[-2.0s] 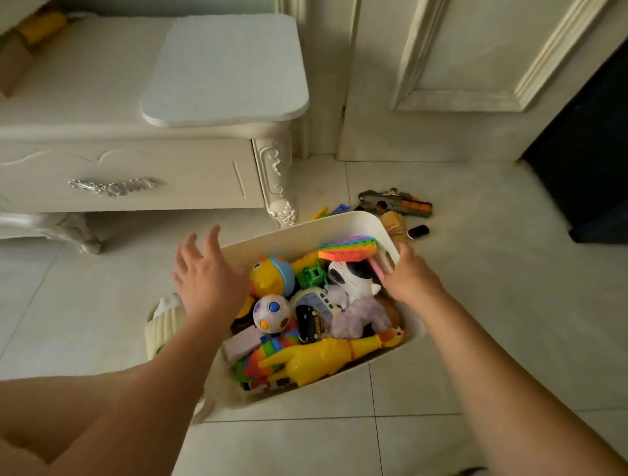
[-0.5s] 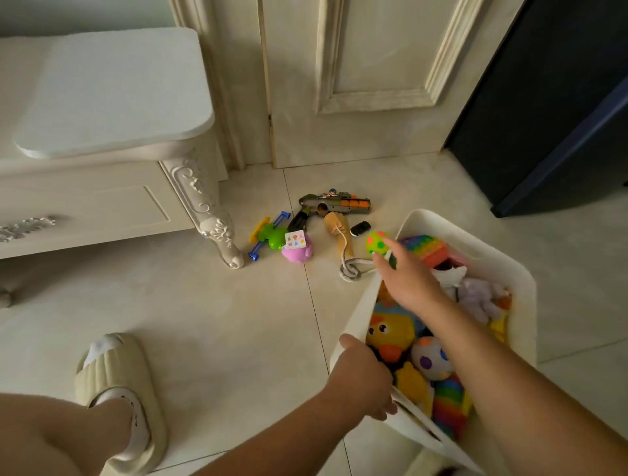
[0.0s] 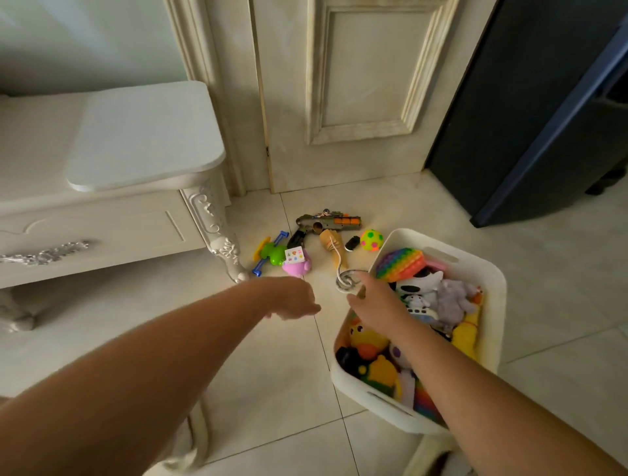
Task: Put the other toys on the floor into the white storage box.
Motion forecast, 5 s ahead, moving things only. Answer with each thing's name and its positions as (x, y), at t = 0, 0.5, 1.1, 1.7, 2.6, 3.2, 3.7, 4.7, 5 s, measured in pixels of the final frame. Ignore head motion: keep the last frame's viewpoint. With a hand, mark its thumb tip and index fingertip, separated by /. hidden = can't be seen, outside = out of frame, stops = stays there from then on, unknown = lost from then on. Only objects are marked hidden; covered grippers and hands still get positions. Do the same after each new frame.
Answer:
yellow spotted ball: (371, 239) (371, 239) (369, 255) (344, 255) (412, 246) (466, 344) (466, 361) (353, 356) (354, 357)
tan cardboard-colored toy: (334, 247) (334, 247) (336, 246) (328, 251) (377, 226) (399, 359) (423, 404) stops
small black toy: (352, 242) (352, 242) (350, 239) (330, 253) (386, 238) (439, 333) (439, 351) hidden hidden
left hand: (320, 304)/(307, 305) (298, 247)/(301, 244) (329, 246)/(337, 231) (330, 241)/(329, 246) (394, 198)/(379, 207) (427, 351)/(421, 330) (427, 379)/(435, 380) (354, 282)/(365, 283) (337, 271)/(345, 273)
right hand: (347, 291)/(353, 269) (361, 226)/(359, 218) (355, 242)/(363, 240) (330, 241)/(333, 247) (389, 223)/(386, 238) (440, 314)/(447, 315) (436, 339)/(447, 342) (348, 360)/(357, 340) (351, 343)/(361, 332)

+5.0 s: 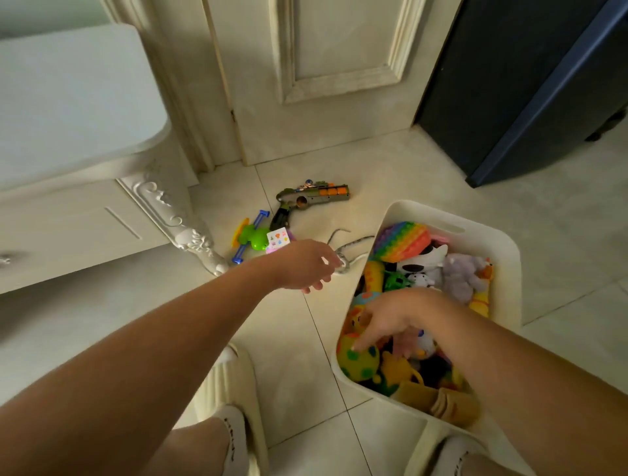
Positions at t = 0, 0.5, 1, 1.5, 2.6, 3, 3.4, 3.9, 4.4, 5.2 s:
gray and white rubber snake: (345, 251) (345, 251) (345, 251) (345, 251) (345, 251) (345, 251) (345, 251) (345, 251) (365, 243) (333, 219)
green frog toy with blue bar: (252, 237) (252, 237) (263, 232) (272, 207) (463, 299) (436, 296) stops
pink plush toy with tag: (280, 240) (280, 240) (276, 244) (319, 200) (389, 273) stops
left hand: (331, 264)/(340, 264) (250, 231)/(258, 225) (255, 251)/(260, 223) (269, 226)/(270, 202) (445, 327)/(448, 277) (396, 290)/(409, 280) (367, 219)/(384, 214) (287, 215)/(291, 207) (284, 229)/(283, 213) (294, 219)/(278, 211)
right hand: (354, 348)/(364, 327) (297, 234)/(294, 221) (267, 252)/(281, 238) (313, 203)/(323, 187) (447, 257)/(432, 275) (419, 285)/(419, 286) (417, 229)/(430, 231) (324, 228)/(328, 235) (344, 238)/(346, 238) (336, 206)/(336, 204)

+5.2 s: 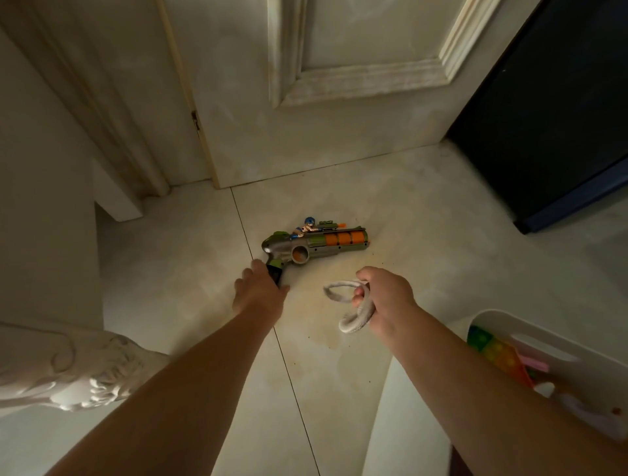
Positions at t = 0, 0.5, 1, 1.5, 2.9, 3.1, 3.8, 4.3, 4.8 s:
white storage box: (491, 398) (491, 398) (491, 398) (491, 398) (491, 398) (491, 398) (491, 398) (452, 437) (401, 381)
gray and orange toy gun: (312, 243) (331, 228) outside outside outside outside outside (372, 421) (372, 421)
gray and white rubber snake: (353, 304) (387, 303) outside outside outside outside outside stops
left hand: (287, 286)/(262, 270) (319, 279)/(311, 270) outside outside outside outside outside outside/(354, 464) (231, 444)/(226, 354)
right hand: (358, 283)/(361, 285) (390, 265)/(386, 248) outside outside outside outside outside outside outside

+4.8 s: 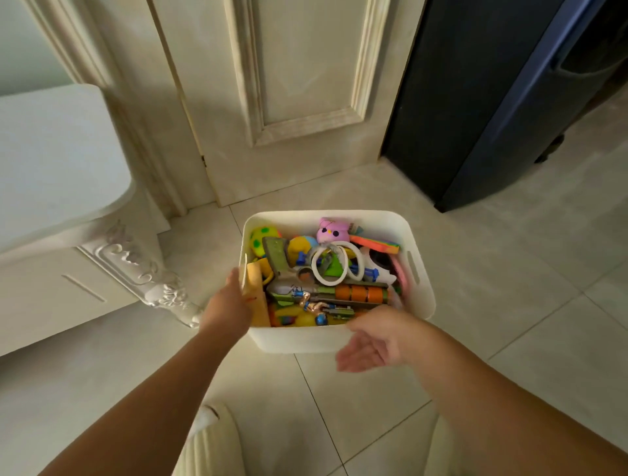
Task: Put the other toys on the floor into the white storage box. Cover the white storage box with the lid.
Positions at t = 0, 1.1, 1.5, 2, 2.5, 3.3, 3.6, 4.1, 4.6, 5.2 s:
white box lid: (59, 167) (59, 167) (59, 167) (59, 167) (10, 175) (117, 169) (266, 162) (328, 237) (335, 272) (330, 260)
gray and white rubber snake: (337, 263) (327, 259) (307, 289) (307, 289) (307, 289) (307, 289) (307, 289) hidden hidden hidden
left hand: (238, 303)/(232, 265) (289, 266)/(284, 242) (133, 205)/(144, 216) (74, 179)/(120, 196) (94, 180)/(146, 196) (194, 204)/(196, 204) (222, 253)/(225, 223) (234, 267)/(243, 260) (255, 276)/(240, 267) (244, 260)/(238, 281)
right hand: (347, 329)/(343, 344) (332, 242)/(329, 244) (275, 215)/(268, 216) (259, 236)/(245, 230) (273, 230)/(260, 226) (310, 208)/(304, 209) (363, 193)/(381, 196) (415, 253)/(429, 271) (407, 288)/(434, 297) (404, 268)/(426, 268)

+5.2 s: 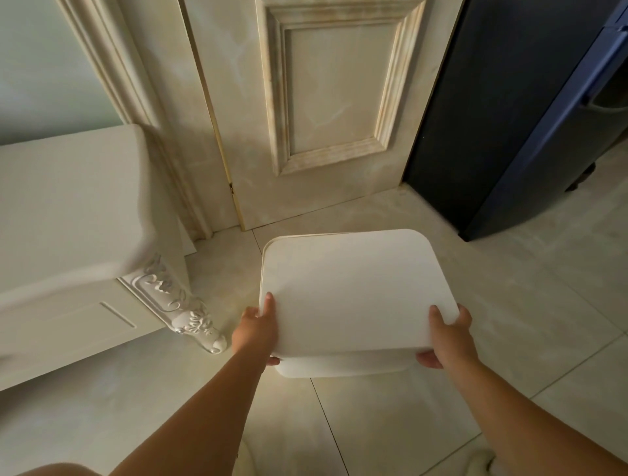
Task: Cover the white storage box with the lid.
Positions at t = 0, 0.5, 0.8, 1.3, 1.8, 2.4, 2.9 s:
white storage box: (348, 365) (348, 365) (348, 365) (348, 365) (344, 337) (306, 246) (306, 225)
white box lid: (353, 292) (354, 292) (352, 290) (350, 291) (348, 284) (309, 220) (303, 202)
left hand: (270, 291)/(262, 310) (278, 302)/(260, 302) (277, 302)/(257, 298) (269, 310)/(256, 305) (268, 309)/(261, 312) (250, 249)/(248, 262) (248, 229)/(246, 244)
right hand: (431, 305)/(454, 305) (442, 306)/(464, 315) (437, 304)/(460, 312) (440, 311)/(452, 318) (439, 306)/(445, 299) (381, 225)/(389, 214) (371, 204)/(379, 196)

